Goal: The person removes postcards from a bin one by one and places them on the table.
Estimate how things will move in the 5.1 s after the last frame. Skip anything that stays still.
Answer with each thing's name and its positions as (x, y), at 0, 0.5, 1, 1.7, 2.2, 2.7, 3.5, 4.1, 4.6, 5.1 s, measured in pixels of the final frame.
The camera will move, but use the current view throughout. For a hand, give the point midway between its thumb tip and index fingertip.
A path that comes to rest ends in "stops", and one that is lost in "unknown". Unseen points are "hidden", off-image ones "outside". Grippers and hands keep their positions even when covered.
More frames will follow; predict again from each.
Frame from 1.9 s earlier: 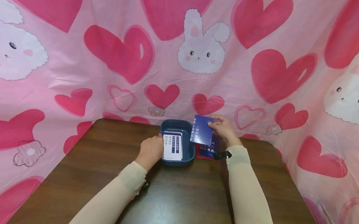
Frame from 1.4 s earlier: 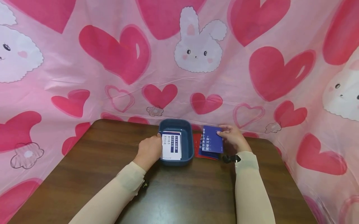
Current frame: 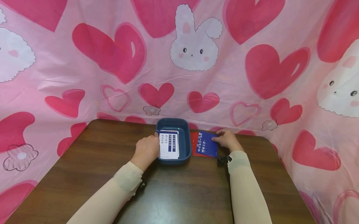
white postcard with blue stripes: (169, 145) (169, 145) (169, 145) (169, 145) (169, 145) (169, 146) (175, 140) (189, 133) (211, 134) (217, 142)
right hand: (215, 138) (217, 136) (216, 134) (176, 128) (170, 135) (169, 139) (174, 128) (193, 122) (216, 124) (221, 134)

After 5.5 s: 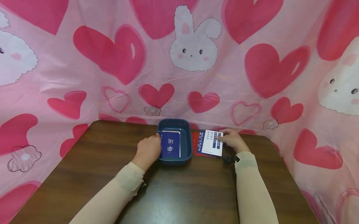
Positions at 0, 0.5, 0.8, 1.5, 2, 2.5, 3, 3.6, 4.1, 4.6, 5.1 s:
blue postcard reading 幸运: (170, 145) (170, 145) (170, 145) (170, 145) (170, 145) (170, 145) (170, 145) (170, 145) (170, 145) (173, 143) (178, 131)
right hand: (218, 136) (216, 138) (215, 138) (216, 137) (217, 134) (203, 127) (177, 127) (173, 132) (170, 133) (174, 133) (180, 120)

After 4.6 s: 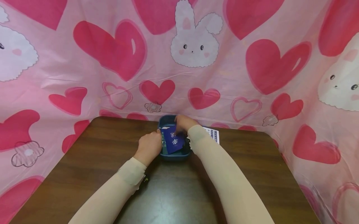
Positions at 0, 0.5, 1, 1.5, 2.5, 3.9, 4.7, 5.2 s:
blue postcard reading 幸运: (174, 139) (179, 127) (200, 126) (212, 131) (213, 139) stops
right hand: (174, 129) (180, 116) (205, 117) (216, 122) (217, 132) (217, 132) (197, 122) (172, 124)

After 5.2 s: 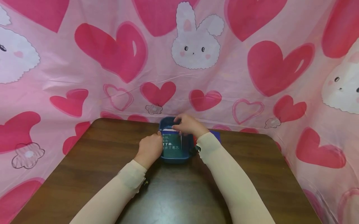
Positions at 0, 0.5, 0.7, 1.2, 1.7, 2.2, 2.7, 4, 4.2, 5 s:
green postcard: (172, 144) (172, 144) (172, 145) (173, 144) (176, 134) (191, 127) (213, 131) (214, 141) stops
left hand: (159, 137) (159, 137) (159, 137) (159, 138) (160, 138) (159, 137) (159, 138) (157, 143) stops
right hand: (173, 126) (172, 134) (172, 137) (176, 134) (179, 122) (198, 119) (220, 123) (220, 136) (221, 136) (220, 130)

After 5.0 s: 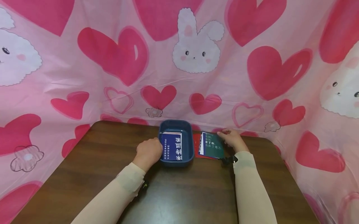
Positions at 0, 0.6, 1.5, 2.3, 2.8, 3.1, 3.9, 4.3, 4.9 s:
blue postcard reading 保持温柔: (172, 147) (172, 147) (172, 147) (173, 147) (176, 144) (180, 137) (215, 131) (223, 135) (219, 144)
right hand: (220, 133) (197, 127) (170, 133) (173, 137) (174, 129) (180, 125) (216, 125) (225, 130) (222, 143)

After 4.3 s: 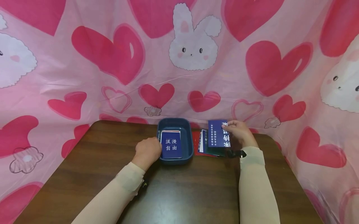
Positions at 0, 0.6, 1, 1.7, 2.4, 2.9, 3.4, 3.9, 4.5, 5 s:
blue postcard reading 保持温柔: (219, 133) (216, 143) (215, 143) (214, 142) (209, 141) stops
right hand: (224, 127) (222, 141) (221, 141) (222, 138) (222, 128) (209, 123) (183, 125) (170, 132) (171, 136) (174, 128)

